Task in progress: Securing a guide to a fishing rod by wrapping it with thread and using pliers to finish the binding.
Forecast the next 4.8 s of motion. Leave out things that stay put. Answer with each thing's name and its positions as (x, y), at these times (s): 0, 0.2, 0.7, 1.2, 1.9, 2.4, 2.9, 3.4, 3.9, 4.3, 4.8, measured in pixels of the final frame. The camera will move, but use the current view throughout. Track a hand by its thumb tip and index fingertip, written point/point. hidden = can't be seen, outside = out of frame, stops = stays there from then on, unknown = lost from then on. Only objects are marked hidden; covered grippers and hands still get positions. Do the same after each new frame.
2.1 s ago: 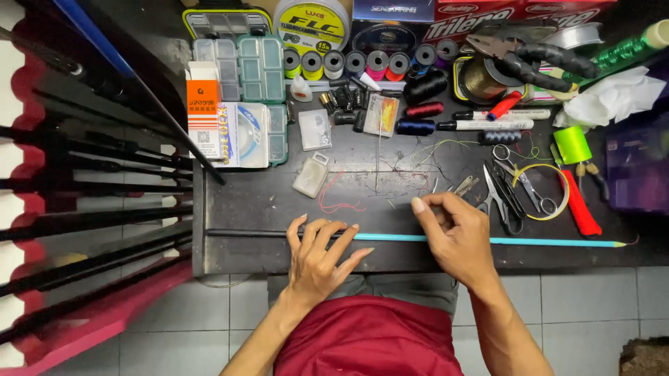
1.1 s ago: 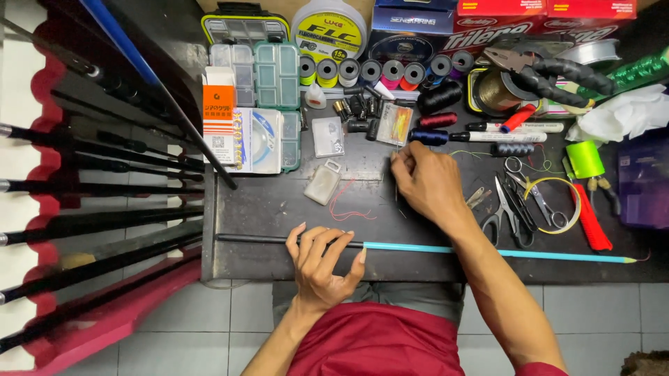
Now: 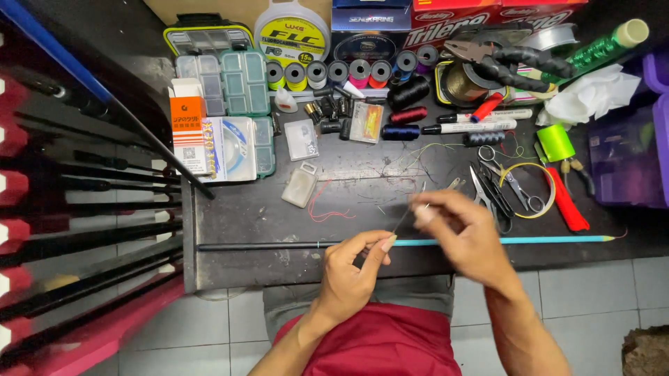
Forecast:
thin metal needle tool: (402, 218) (378, 233) (368, 231) (420, 246) (405, 267) (406, 258) (369, 295) (333, 249) (350, 207) (360, 194) (317, 189)
crumpled white tissue: (591, 97) (591, 97) (606, 89) (480, 193) (415, 244) (459, 216) (619, 125) (603, 96) (582, 119) stops
left hand: (386, 243)/(391, 239) (373, 253)/(373, 252) (364, 256)/(363, 258) (396, 273)/(403, 262) (399, 280)/(403, 266) (384, 273)/(395, 290) (378, 271)/(379, 273) (343, 261)/(348, 256) (354, 236)/(373, 219) (347, 226)/(361, 198) (301, 212)/(269, 190)
right hand: (421, 215)/(412, 200) (572, 118)/(607, 107) (614, 101)/(630, 96) (500, 194)/(504, 192) (438, 243)/(435, 231) (484, 219)/(483, 198) (627, 144)/(645, 135) (568, 122)/(584, 111) (396, 235)/(390, 226) (369, 221)/(365, 218) (342, 202)/(343, 200)

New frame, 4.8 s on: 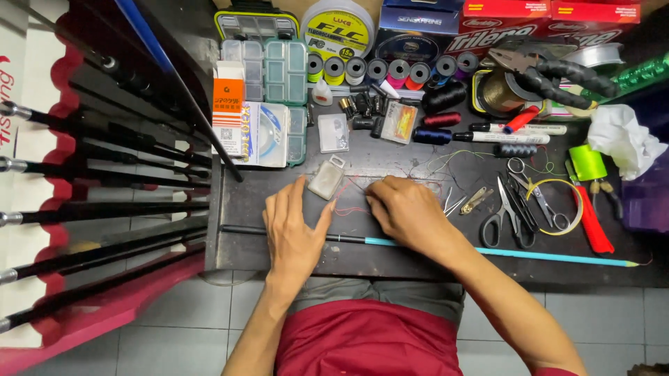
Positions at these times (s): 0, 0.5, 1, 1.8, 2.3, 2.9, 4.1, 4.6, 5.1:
small clear hinged box of metal pieces: (398, 122) (398, 122) (396, 137) (399, 145) (398, 141) (397, 141) (401, 125) stops
left hand: (332, 204)/(304, 179) (331, 201)/(304, 176) (369, 186)/(357, 158) (388, 176)/(394, 142) (398, 186)/(396, 164) (401, 192)/(393, 167) (384, 204)/(377, 187) (328, 220)/(328, 213) (328, 218)/(327, 215)
right hand: (374, 198)/(375, 197) (396, 154)/(396, 138) (397, 159)/(399, 132) (405, 164)/(401, 151) (413, 108)/(409, 100) (406, 104)/(411, 85) (429, 145)/(429, 133) (410, 134)/(407, 121) (404, 130)/(399, 119)

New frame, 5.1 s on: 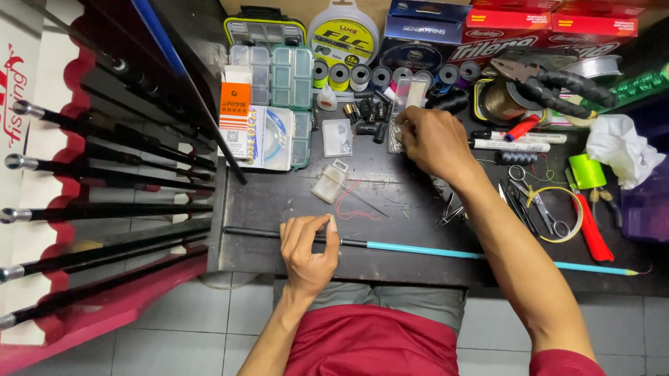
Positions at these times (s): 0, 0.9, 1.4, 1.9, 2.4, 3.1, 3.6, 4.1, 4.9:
thin metal needle tool: (353, 194) (353, 194) (359, 200) (388, 140) (427, 112) (410, 125) (410, 118) (426, 123) (427, 120)
tiny metal rod fitting: hidden (420, 150) (418, 153) (432, 124) (439, 100) (413, 123) (418, 117) (427, 125) (428, 121)
left hand: (331, 221)/(331, 218) (354, 201)/(346, 203) (355, 192)/(350, 201) (386, 158)/(391, 149) (415, 122)/(426, 116) (404, 119)/(414, 124) (402, 123)/(415, 122) (421, 133)/(427, 121) (417, 135)/(429, 118)
right hand: (407, 136)/(402, 125) (429, 137)/(423, 131) (423, 156)/(421, 145) (441, 125)/(435, 115) (452, 101)/(458, 88) (417, 127)/(427, 119) (442, 120)/(455, 110) (430, 127)/(443, 122) (430, 128)/(445, 123)

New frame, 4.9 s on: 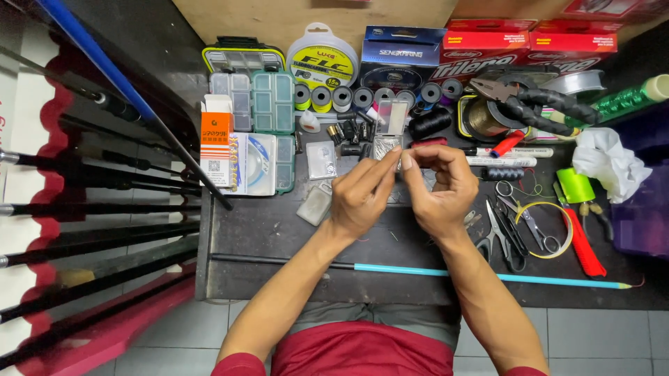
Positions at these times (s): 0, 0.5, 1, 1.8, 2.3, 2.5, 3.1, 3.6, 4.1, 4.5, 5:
thin metal needle tool: (397, 154) (398, 157) (396, 163) (399, 159) (385, 153) (348, 161) (364, 157) (358, 163) (362, 163) (353, 193) (318, 243)
tiny metal rod fitting: (402, 149) (406, 155) (399, 158) (405, 153) (393, 145) (350, 119) (371, 125) (361, 123) (364, 130) (357, 162) (317, 225)
left hand: (392, 163)/(402, 148) (388, 170)/(396, 151) (398, 173)/(408, 162) (395, 168)/(404, 153) (383, 162)/(386, 142) (349, 135)/(345, 117) (371, 141)/(367, 125) (361, 140)/(355, 122) (362, 146)/(356, 129) (356, 182)/(355, 162) (317, 244)/(314, 228)
right hand: (405, 156)/(420, 151) (422, 152)/(421, 147) (406, 163)/(402, 150) (407, 154)/(401, 158) (405, 155)/(399, 156) (370, 182)/(364, 182) (354, 189)/(350, 203) (353, 192)/(346, 203) (430, 220)/(423, 215) (549, 228)/(550, 223) (553, 176)/(563, 164)

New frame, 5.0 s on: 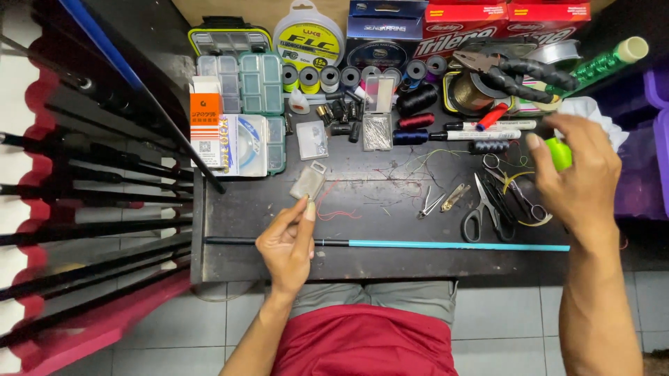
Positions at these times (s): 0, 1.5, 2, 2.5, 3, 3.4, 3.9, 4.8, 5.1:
thin metal needle tool: (311, 214) (373, 217) (374, 218) (377, 218) (382, 224) (382, 217) (381, 225) stops
rusty pliers with black wrapped handles: (505, 71) (440, 232) (435, 233) (437, 235) (447, 238) (450, 235) (445, 243) stops
tiny metal rod fitting: (310, 196) (383, 217) (384, 219) (386, 220) (391, 225) (392, 218) (391, 231) stops
left hand: (311, 215)/(307, 199) (374, 227)/(373, 217) (376, 231)/(375, 221) (374, 232)/(378, 221) (374, 232)/(382, 224) (384, 227)/(386, 218) (381, 229)/(383, 230) stops
right hand: (535, 137)/(544, 125) (432, 249)/(463, 248) (427, 252)/(461, 249) (431, 255)/(464, 251) (453, 240)/(490, 257) (478, 229)/(495, 255) (436, 261)/(465, 259) (433, 262)/(469, 268) (431, 260)/(459, 258)

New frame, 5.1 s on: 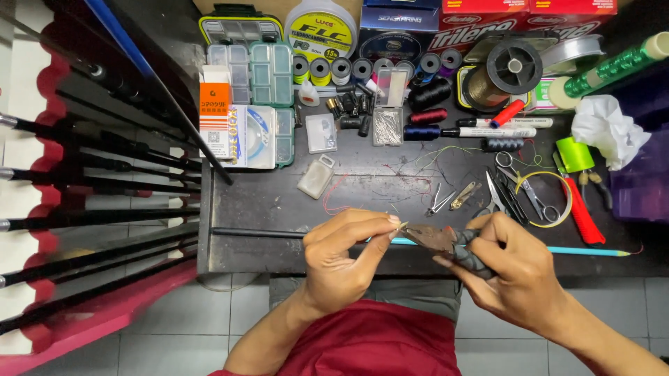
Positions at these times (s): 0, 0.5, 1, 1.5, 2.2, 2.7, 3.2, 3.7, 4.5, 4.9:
thin metal needle tool: (397, 225) (401, 222) (406, 218) (409, 197) (379, 208) stops
rusty pliers with black wrapped handles: (456, 244) (454, 256) (462, 255) (496, 247) (467, 240) (433, 242) (425, 253) (432, 240) (431, 225) (433, 228)
small translucent grey case with loop tab: (316, 178) (316, 178) (316, 178) (316, 178) (322, 176) (354, 213) (370, 228) (401, 200) (306, 192) (300, 190)
tiny metal rod fitting: (403, 226) (408, 227) (416, 226) (460, 219) (430, 214) (387, 224) (376, 242) (380, 223) (387, 196) (391, 194)
left hand: (392, 228)/(394, 226) (396, 229)/(401, 230) (403, 226)/(410, 227) (407, 203)/(422, 196) (337, 180)/(310, 162) (361, 196)/(365, 168) (367, 206)/(404, 195) (403, 203)/(406, 182) (329, 188)/(309, 171) (391, 205)/(387, 191)
right hand: (441, 259)/(470, 258) (441, 268)/(466, 275) (458, 267)/(459, 230) (506, 251)/(479, 247) (470, 240)/(456, 241) (428, 243)/(429, 243) (425, 254)/(419, 251) (418, 241)/(424, 238) (418, 237)/(457, 249) (418, 237)/(464, 253)

